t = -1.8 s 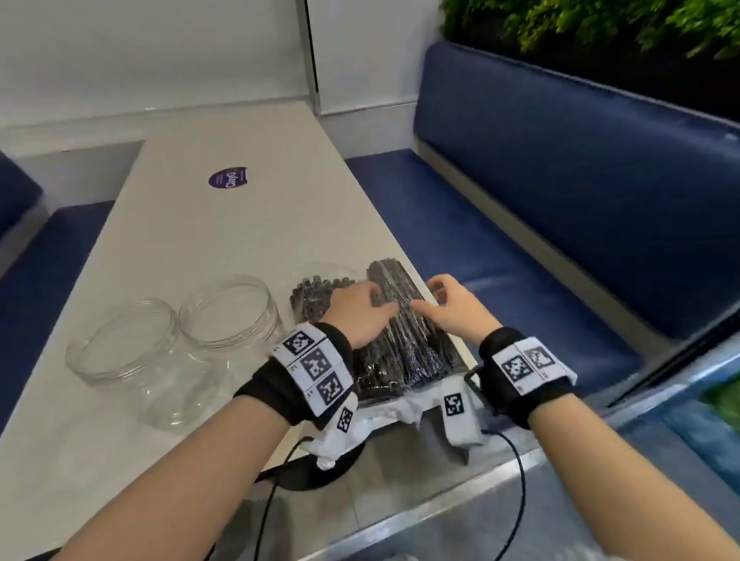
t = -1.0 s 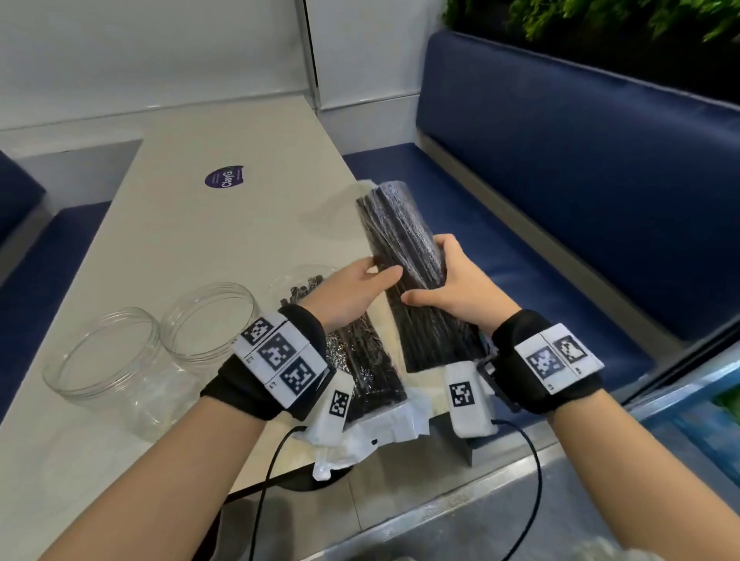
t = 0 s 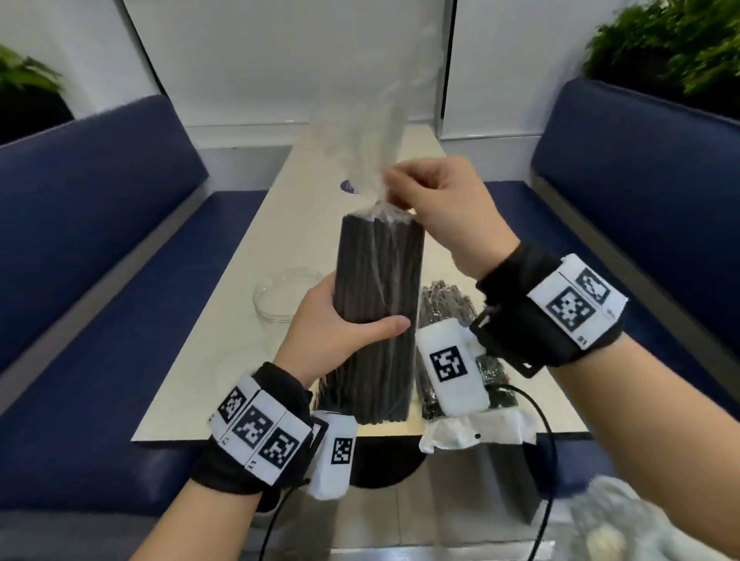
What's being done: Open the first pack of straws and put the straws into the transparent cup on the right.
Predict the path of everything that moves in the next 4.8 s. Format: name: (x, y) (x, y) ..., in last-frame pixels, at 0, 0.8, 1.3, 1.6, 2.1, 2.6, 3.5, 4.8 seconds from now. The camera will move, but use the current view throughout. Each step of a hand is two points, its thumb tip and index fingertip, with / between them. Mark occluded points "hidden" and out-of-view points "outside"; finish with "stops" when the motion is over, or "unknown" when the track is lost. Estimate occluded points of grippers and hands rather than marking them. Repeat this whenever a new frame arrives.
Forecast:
bundle of thin black straws: (373, 315) (362, 323) (370, 328) (378, 328) (382, 327) (377, 321) (368, 332) (339, 337)
plain clear plastic bag: (377, 272) (369, 280) (377, 282) (387, 277) (394, 282) (388, 277) (379, 270) (334, 262)
left hand: (409, 318)/(381, 280) (397, 329)/(369, 292) (404, 333)/(378, 294) (412, 333)/(383, 295) (413, 338)/(388, 298) (406, 329)/(381, 292) (399, 339)/(370, 302) (381, 350)/(342, 309)
right hand: (385, 176)/(382, 202) (395, 179)/(381, 188) (381, 195)/(405, 181) (398, 183)/(396, 191) (406, 184)/(401, 199) (423, 189)/(408, 207) (369, 241)/(395, 206) (302, 311)/(305, 287)

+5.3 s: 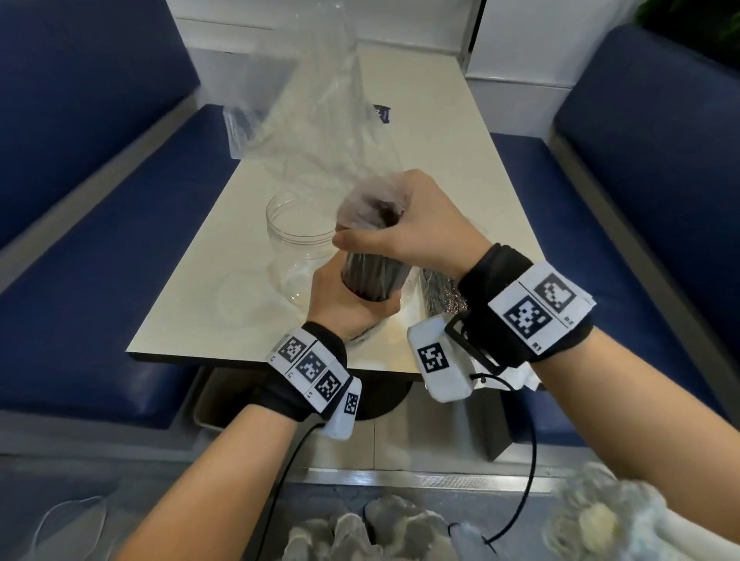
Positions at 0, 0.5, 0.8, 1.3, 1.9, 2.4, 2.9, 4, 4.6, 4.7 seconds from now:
plain clear plastic bag: (347, 174) (369, 187) (367, 189) (370, 217) (371, 238) (372, 281) (375, 290) stops
left hand: (400, 291)/(376, 258) (400, 306)/(374, 272) (414, 278)/(369, 240) (417, 281)/(372, 245) (413, 293)/(362, 249) (407, 305)/(366, 268) (410, 307)/(372, 276) (406, 300)/(376, 276) (418, 299)/(391, 268) (413, 299)/(388, 264)
right hand: (330, 234)/(359, 231) (317, 232)/(345, 215) (323, 231)/(336, 210) (335, 232)/(353, 206) (334, 240)/(342, 208) (341, 239)/(335, 213) (336, 223)/(340, 220) (344, 198)/(358, 206) (348, 188)/(364, 218) (363, 162)/(355, 198)

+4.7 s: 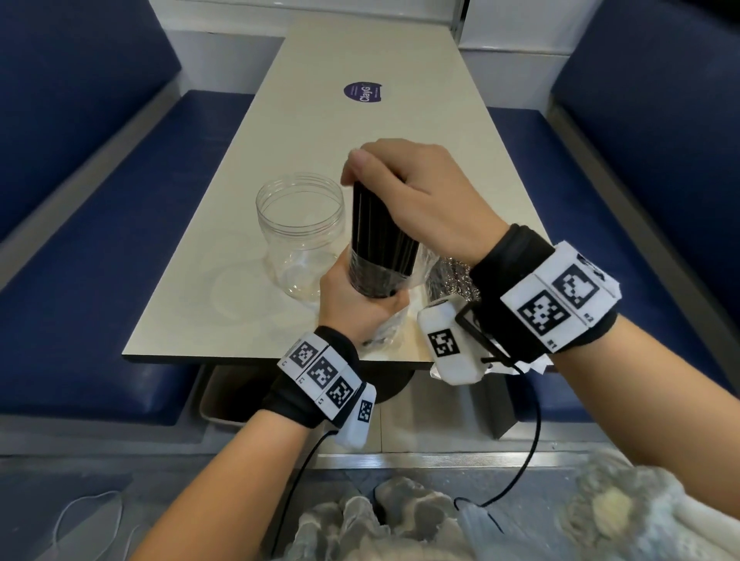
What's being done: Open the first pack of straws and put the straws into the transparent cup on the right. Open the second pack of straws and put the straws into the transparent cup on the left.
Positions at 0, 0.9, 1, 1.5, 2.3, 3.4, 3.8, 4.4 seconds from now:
bundle of thin black straws: (382, 254) (281, 210) (279, 194) (314, 170) (362, 137) (379, 187) stops
plain clear plastic bag: (379, 281) (264, 236) (259, 216) (281, 149) (345, 79) outside (279, 81) (450, 198)
left hand: (415, 287)/(387, 251) (300, 265)/(285, 229) (292, 250)/(277, 216) (301, 198)/(320, 164) (355, 139)/(386, 135) (316, 48)/(375, 7) (297, 6)/(268, 22) (459, 266)/(421, 229)
right hand: (355, 143)/(348, 184) (360, 227)/(408, 153) (364, 232)/(410, 155) (379, 248)/(421, 169) (367, 252)/(400, 183) (366, 233)/(409, 163) (356, 220)/(407, 145) (500, 102)/(504, 118)

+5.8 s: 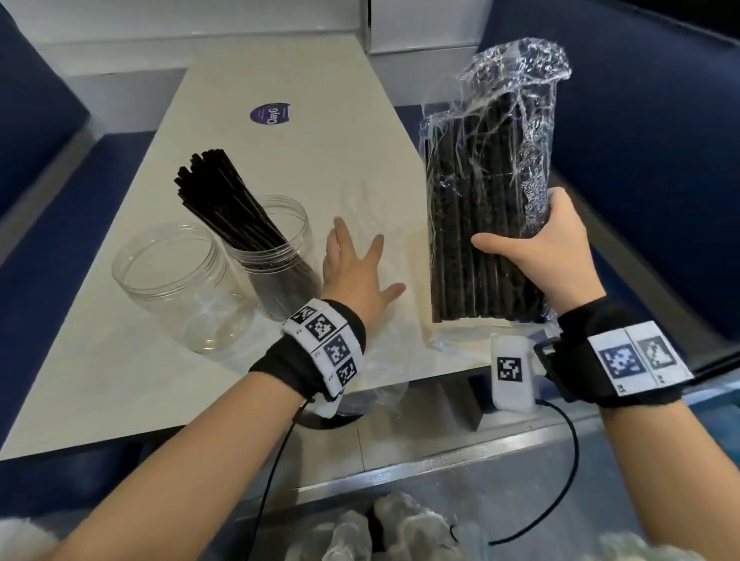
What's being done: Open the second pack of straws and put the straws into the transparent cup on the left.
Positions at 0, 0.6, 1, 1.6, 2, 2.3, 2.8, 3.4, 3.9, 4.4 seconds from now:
plain clear plastic bag: (370, 295) (365, 307) (287, 379) stops
bundle of thick black straws: (486, 214) (449, 193) (233, 188) (188, 295) (202, 310) (136, 346) (104, 360) (19, 367) (5, 358) (19, 352)
clear plastic bag with colored stripes: (490, 194) (457, 169) (242, 163) (197, 284) (216, 308) (167, 339) (147, 354) (82, 364) (66, 362) (74, 358)
left hand: (403, 283)/(379, 234) (376, 304)/(373, 284) (292, 251)/(240, 169) (240, 339)/(178, 289) (251, 350)/(197, 295) (231, 340)/(132, 249) (173, 309)/(109, 241) (108, 314)/(50, 244) (38, 308)/(66, 236) (54, 312)/(52, 241)
right hand: (474, 235)/(517, 203) (442, 225)/(485, 178) (289, 250)/(312, 151) (246, 354)/(234, 252) (123, 274)/(127, 185) (167, 242)/(175, 222) (160, 281)/(164, 207) (74, 304)/(81, 218) (61, 301)/(88, 215) (30, 299)/(77, 218)

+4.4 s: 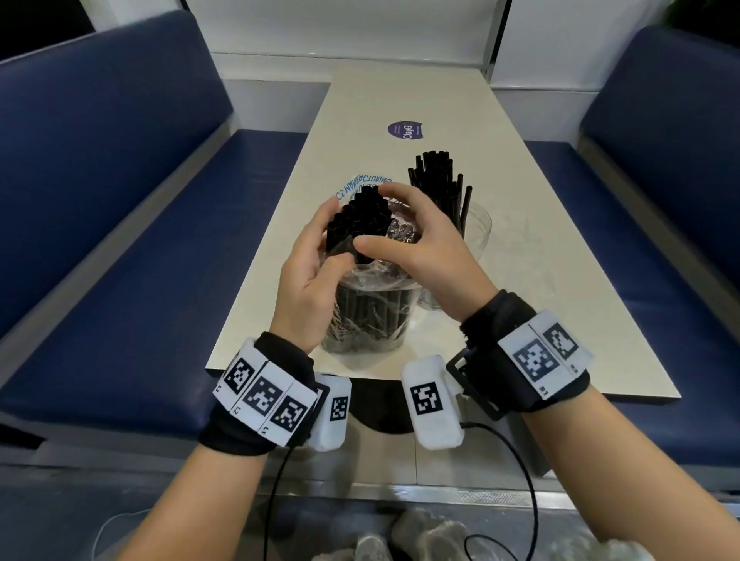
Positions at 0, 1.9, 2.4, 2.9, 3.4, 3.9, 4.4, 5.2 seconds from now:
bundle of thick black straws: (369, 272) (377, 265) (371, 271) (375, 270) (371, 275) (356, 275) (294, 250) (263, 220)
clear plastic bag with colored stripes: (370, 289) (375, 310) (374, 326) (377, 321) (378, 331) (368, 336) (306, 292) (251, 249)
left hand: (343, 253)/(335, 201) (398, 306)/(354, 226) unknown
right hand: (349, 239)/(368, 186) (368, 293)/(383, 208) (349, 308)/(368, 221) (347, 280)/(372, 227) (344, 292)/(363, 241) (330, 303)/(352, 251) (323, 215)/(336, 197) (327, 267)/(360, 190)

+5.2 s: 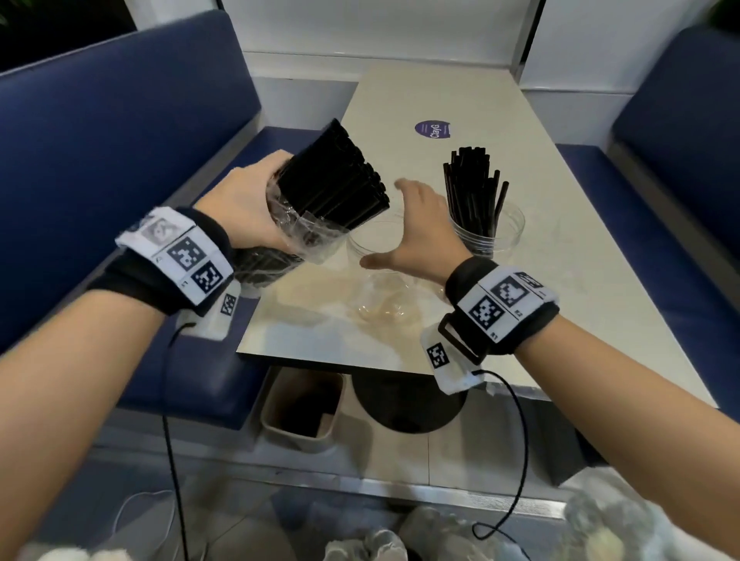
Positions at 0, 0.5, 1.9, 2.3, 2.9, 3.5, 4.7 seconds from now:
bundle of thick black straws: (303, 208) (312, 193) (365, 135) (391, 171) (424, 225) stops
clear plastic bag with colored stripes: (289, 237) (286, 202) (328, 83) (348, 84) (332, 55) (306, 64) (559, 238)
left hand: (314, 252)/(311, 174) (311, 236)/(338, 176) (352, 178)/(378, 170) (359, 168)/(394, 171) (350, 118)/(392, 134) (340, 120)/(395, 118) (531, 326)/(485, 233)
right hand: (360, 258)/(395, 184) (355, 253)/(410, 161) (346, 256)/(389, 200) (352, 251)/(398, 198) (352, 245)/(403, 185) (344, 250)/(385, 196) (610, 178)/(640, 179)

